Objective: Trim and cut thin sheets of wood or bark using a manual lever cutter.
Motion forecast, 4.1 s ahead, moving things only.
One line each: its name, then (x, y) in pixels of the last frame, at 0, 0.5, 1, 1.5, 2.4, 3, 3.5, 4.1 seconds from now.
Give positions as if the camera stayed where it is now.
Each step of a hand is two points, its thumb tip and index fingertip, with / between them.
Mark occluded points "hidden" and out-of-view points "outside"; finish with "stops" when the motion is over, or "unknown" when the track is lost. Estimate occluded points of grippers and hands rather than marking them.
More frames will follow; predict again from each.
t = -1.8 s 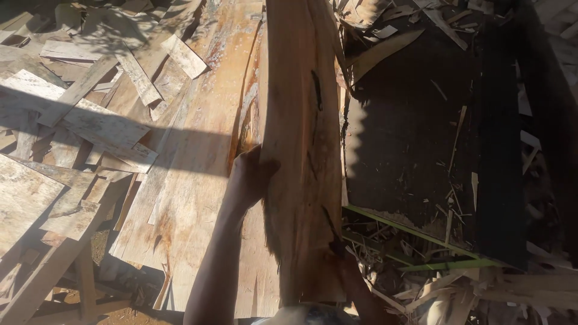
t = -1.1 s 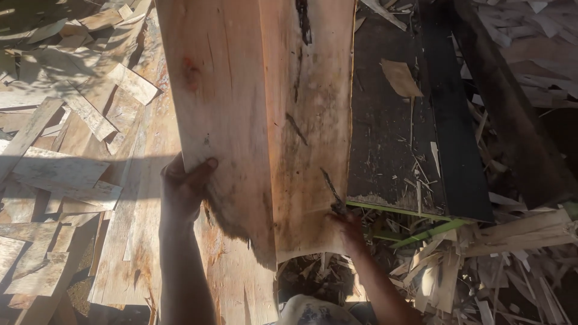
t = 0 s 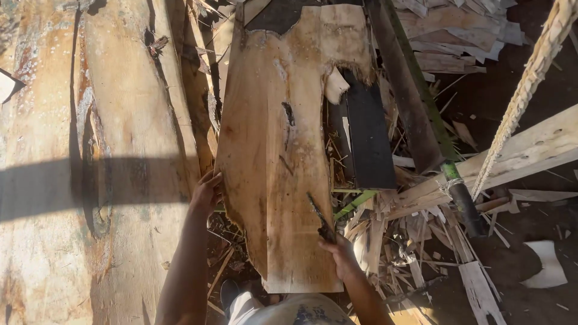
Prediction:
large wood veneer sheet with dark knot: (280, 149) (256, 147) (245, 146) (257, 139) (251, 142) (247, 133) (251, 137) (184, 175)
small dark knife: (321, 219) (281, 202) (309, 181) hidden hidden hidden hidden hidden
small narrow veneer scrap: (336, 86) (336, 86) (336, 86) (318, 76) (303, 126) (125, 103) (120, 130) (120, 130)
left hand: (222, 176)/(224, 173) (188, 215)/(203, 202) (197, 206)/(193, 189) (209, 222)/(203, 213) (234, 212)/(233, 202) (234, 225)/(240, 220) (214, 218)/(219, 215) (96, 260)/(87, 250)
right hand: (320, 241)/(320, 232) (286, 224)/(284, 218) (330, 132)/(336, 121) (336, 108)/(340, 102) (349, 172)/(342, 169) (211, 193)/(216, 173) (297, 194)/(299, 184) (256, 135)/(253, 129)

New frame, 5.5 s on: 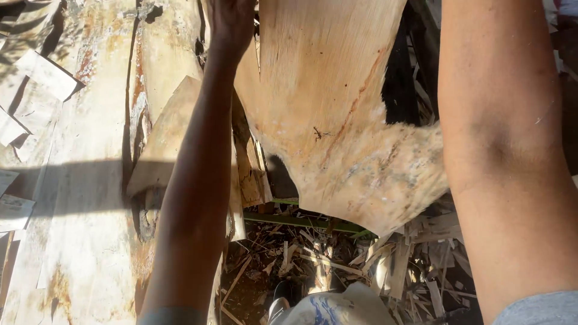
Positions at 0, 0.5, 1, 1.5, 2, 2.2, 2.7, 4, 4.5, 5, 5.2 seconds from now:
large wood veneer sheet with dark knot: (325, 81) (352, 91) (396, 107) (399, 115) (365, 113) (345, 123) (341, 150) (387, 146) (384, 129) (364, 129) (371, 125)
green cutter lever with blade: (461, 109) (461, 109) (461, 109) (461, 109) (461, 109) (461, 109) (461, 109) (461, 109) (466, 116) (460, 115) (449, 122)
left hand: outside (312, 89)/(313, 53) (293, 95)/(290, 102) (321, 125)/(318, 131) (311, 142)/(308, 139) (307, 160)/(302, 162) (305, 198)/(302, 196) (382, 228)/(373, 220) (381, 216)/(371, 211) (365, 203)/(364, 203) (371, 196)/(371, 194)
right hand: (354, 1)/outside (363, 218)/(374, 218) (381, 240)/(383, 238) (395, 245)/(400, 241) (420, 248)/(425, 240) (421, 246)/(422, 238) (452, 253)/(450, 250) (531, 243)/(492, 233) (513, 239)/(506, 216) (507, 235)/(500, 208) (481, 236)/(479, 219)

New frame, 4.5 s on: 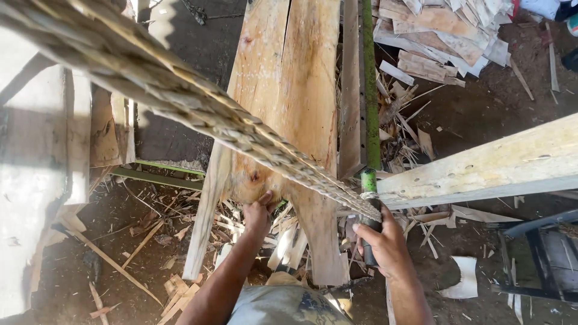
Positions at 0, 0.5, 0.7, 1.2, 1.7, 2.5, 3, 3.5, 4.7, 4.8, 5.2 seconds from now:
large wood veneer sheet with dark knot: (284, 99) (276, 97) (277, 94) (282, 85) (285, 81) (271, 93) (271, 102) (264, 91) (255, 85) (259, 90) (266, 78)
green cutter lever with blade: (361, 95) (351, 90) (348, 96) (351, 98) (354, 101) (357, 106) (348, 98) stops
left hand: (268, 192)/(263, 185) (266, 176)/(268, 176) (267, 170)/(271, 167) (274, 149)/(273, 146) (275, 142)/(272, 139) (251, 166)/(254, 165) (228, 216)/(224, 215) (187, 198)/(188, 191) (211, 134)/(220, 149) (217, 132)/(224, 139) (230, 103)/(230, 100)
right hand: (356, 226)/(362, 203) (355, 222)/(362, 194) (345, 220)/(352, 203) (360, 224)/(365, 200) (352, 223)/(362, 211) (348, 221)/(351, 209) (294, 236)/(298, 244) (291, 201)/(300, 189) (259, 230)/(265, 223) (262, 245)/(269, 236) (249, 249)/(253, 248)

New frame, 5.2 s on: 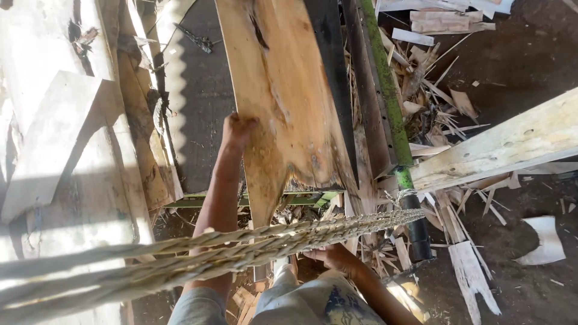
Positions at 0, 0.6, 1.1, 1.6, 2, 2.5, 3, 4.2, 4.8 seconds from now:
large wood veneer sheet with dark knot: (284, 86) (163, 104) (168, 138) (178, 121) (196, 114) (212, 101) (225, 104) (222, 97) (253, 96)
green cutter lever with blade: (379, 90) (379, 90) (379, 91) (374, 88) (370, 88) (371, 95) (376, 101) (375, 107) (379, 103)
left hand: (256, 118)/(255, 116) (236, 129)/(233, 129) (222, 164)/(226, 162) (211, 146)/(210, 145) (250, 146)/(250, 147) (264, 133)/(265, 137) (266, 135)/(264, 136) (260, 133)/(260, 135) (271, 147)/(270, 147)
right hand: (307, 254)/(309, 252) (382, 249)/(372, 240) (408, 220)/(409, 184) (393, 211)/(403, 183) (391, 212)/(408, 175) (388, 213)/(405, 183) (388, 214)/(405, 186) (386, 214)/(401, 183) (387, 213)/(398, 181)

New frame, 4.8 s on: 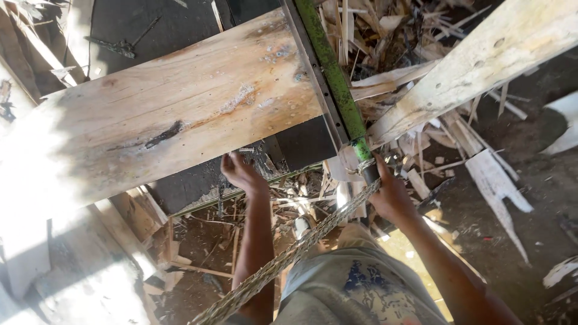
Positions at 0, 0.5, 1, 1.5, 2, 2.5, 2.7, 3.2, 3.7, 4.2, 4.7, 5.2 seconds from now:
large wood veneer sheet with dark knot: (167, 122) (167, 122) (167, 122) (144, 129) (128, 171) (179, 229) (172, 239) (153, 257) outside outside outside hidden
green cutter lever with blade: (325, 72) (365, 37) (335, 58) (324, 54) (312, 59) (299, 21) stops
left hand: (232, 151)/(232, 150) (441, 147)/(437, 150) (435, 150)/(414, 170) (255, 146)/(264, 149) (222, 180)/(220, 178) (210, 254)/(213, 248) (210, 267)/(217, 258) (211, 277)/(205, 272) outside outside outside (222, 269)/(219, 253)
right hand: (368, 189)/(374, 151) (416, 176)/(419, 145) (398, 168)/(387, 174) (380, 188)/(390, 173) (375, 184)/(374, 171) (342, 178)/(345, 160) (333, 178)/(332, 164) (321, 203)/(316, 196) (255, 223)/(246, 219) outside outside (255, 286)/(249, 271)

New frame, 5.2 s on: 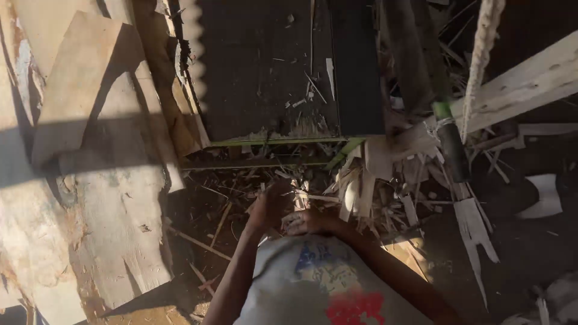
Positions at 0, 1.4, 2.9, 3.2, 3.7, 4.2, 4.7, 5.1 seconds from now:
green cutter lever with blade: (417, 54) (417, 54) (417, 54) (417, 54) (449, 43) (432, 59) (439, 66) (421, 68)
jagged veneer offcut with pointed tail: (379, 158) hidden (455, 60) (386, 83) (370, 93) (371, 78) (371, 77) (354, 83)
left hand: (287, 194)/(287, 180) (368, 197)/(367, 191) (411, 82)/(416, 73) (347, 115)/(346, 111) (354, 121)/(342, 114) (353, 106)/(348, 97) (353, 106)/(345, 99) (339, 110)/(331, 101)
right hand: (292, 233)/(285, 220) (392, 158)/(398, 154) (452, 119)/(440, 108) (529, 108)/(519, 98) (502, 171)/(491, 153) (460, 189)/(474, 165) (477, 179)/(483, 166) (445, 187)/(450, 176)

